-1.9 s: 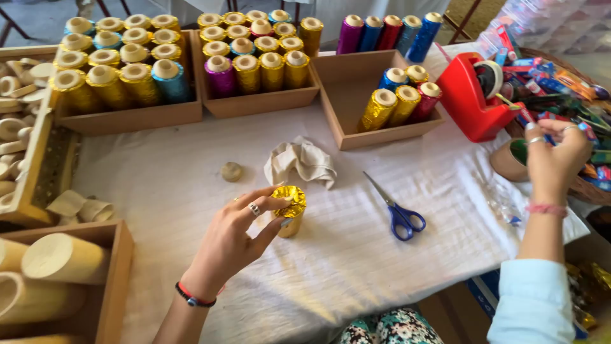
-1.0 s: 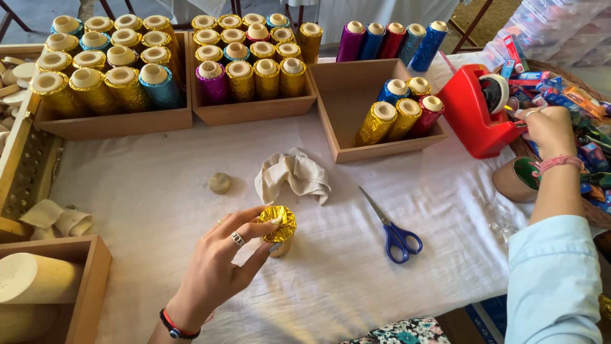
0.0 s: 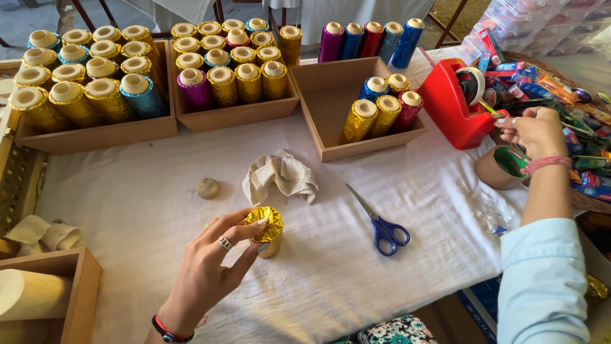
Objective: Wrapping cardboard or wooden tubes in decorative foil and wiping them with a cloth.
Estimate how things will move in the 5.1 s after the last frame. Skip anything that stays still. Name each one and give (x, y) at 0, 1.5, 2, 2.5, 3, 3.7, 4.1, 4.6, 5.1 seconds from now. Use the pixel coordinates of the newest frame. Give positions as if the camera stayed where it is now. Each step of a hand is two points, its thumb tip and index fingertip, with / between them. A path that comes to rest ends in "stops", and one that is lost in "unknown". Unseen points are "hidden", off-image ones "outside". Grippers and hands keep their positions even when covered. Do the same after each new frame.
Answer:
gold foil-wrapped tube: (265, 230) (251, 236) stops
left hand: (262, 246)/(261, 224) (257, 250)/(251, 230) (259, 254)/(253, 233) (263, 253)/(251, 230) (264, 252)/(249, 232) (261, 253)/(251, 232) (261, 252)/(250, 229) stops
right hand: (501, 120)/(519, 116) (272, 217)/(280, 197) (277, 211)/(284, 194) (273, 223)/(281, 198) (264, 234)/(274, 205) (285, 217)/(289, 197) (276, 220)/(280, 198) (269, 223)/(278, 199) (272, 218)/(275, 200)

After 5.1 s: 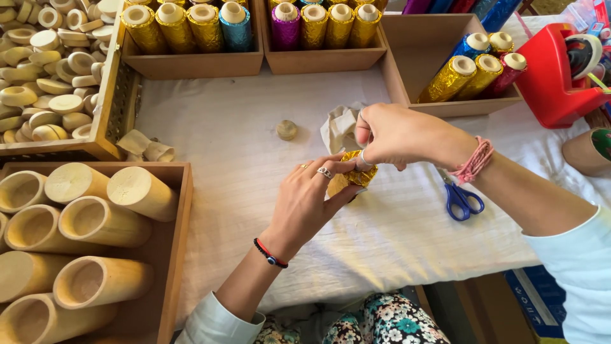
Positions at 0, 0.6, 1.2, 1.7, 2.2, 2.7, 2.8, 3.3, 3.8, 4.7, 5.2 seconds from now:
gold foil-wrapped tube: (354, 172) (352, 171) (353, 179) (353, 176) (343, 166) (357, 161) (352, 167) (339, 160) (340, 162) (367, 158) (368, 154)
left hand: (360, 189)/(347, 164) (358, 188)/(348, 166) (363, 206)/(345, 170) (366, 198)/(349, 165) (337, 182)/(359, 158) (353, 184)/(345, 140) (365, 192)/(349, 144) (352, 173)/(330, 133) (339, 143)/(339, 133) (354, 149)/(347, 155) (358, 146)/(351, 152)
right hand: (367, 159)/(370, 144) (361, 164)/(385, 164) (386, 116)/(372, 148) (355, 168)/(353, 158) (367, 159)/(341, 162) (347, 188)/(349, 146) (346, 187)/(347, 146) (340, 181)/(353, 155) (357, 170)/(356, 155) (371, 149)/(370, 137) (367, 152)/(373, 143)

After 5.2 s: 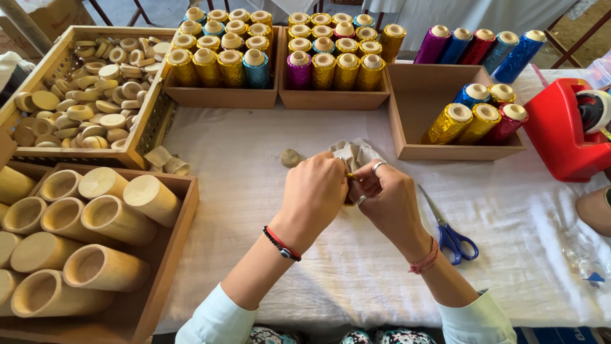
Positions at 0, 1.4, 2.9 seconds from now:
gold foil-wrapped tube: (350, 187) (330, 184) (332, 185)
left hand: (341, 179)/(334, 184) (328, 178)/(329, 170) (331, 181)/(337, 164)
right hand: (349, 185)/(356, 177) (325, 218)/(337, 183) (324, 215)/(331, 174)

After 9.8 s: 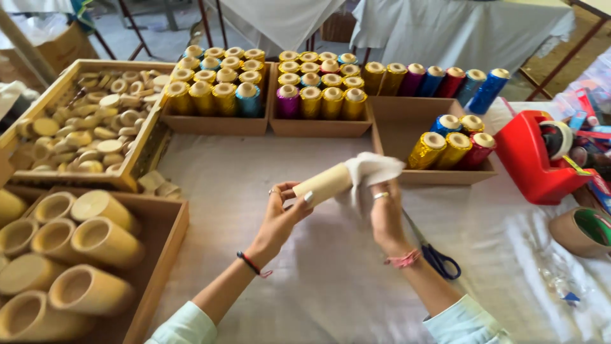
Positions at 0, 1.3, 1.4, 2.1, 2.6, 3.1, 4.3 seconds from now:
off-white wiping cloth: (371, 172) (317, 182) (320, 176) (310, 183) (310, 182) (336, 182) (334, 189)
plain wooden tube: (327, 183) (308, 200) (306, 194) (308, 192) (314, 180) (329, 197) (316, 193)
left hand: (302, 197)/(296, 186) (294, 198)/(299, 200) (296, 190)/(298, 197) (291, 185)/(304, 186) (295, 189)/(309, 184) (329, 223)/(323, 185) (315, 195)/(312, 202)
right hand: (380, 178)/(377, 166) (305, 215)/(300, 196) (307, 198)/(309, 184) (299, 213)/(304, 176) (292, 216)/(299, 181) (356, 174)/(349, 170) (348, 175)/(342, 174)

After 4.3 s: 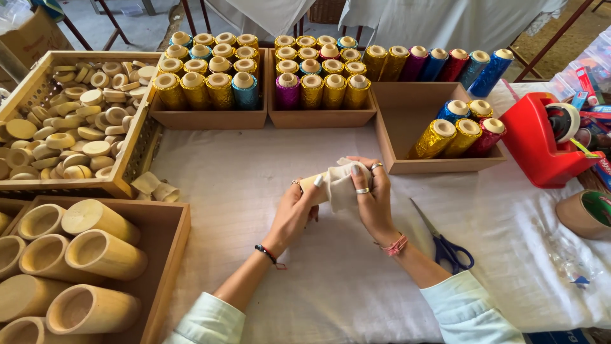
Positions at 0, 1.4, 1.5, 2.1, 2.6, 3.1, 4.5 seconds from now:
off-white wiping cloth: (345, 181) (341, 171) (337, 164) (317, 179) (328, 175) (339, 183) (349, 185)
plain wooden tube: (323, 184) (326, 187) (323, 183) (323, 189) (325, 194) (334, 198) (335, 193)
left hand: (322, 186)/(317, 193) (316, 195)/(322, 181) (299, 180)/(321, 173) (304, 187)/(323, 184) (307, 185)/(328, 186) (329, 200)/(329, 182) (338, 203)/(327, 181)
right hand: (357, 165)/(350, 164) (333, 190)/(335, 161) (325, 200)/(320, 173) (320, 199)/(312, 171) (336, 184)/(330, 156) (348, 179)/(344, 148) (353, 170)/(359, 160)

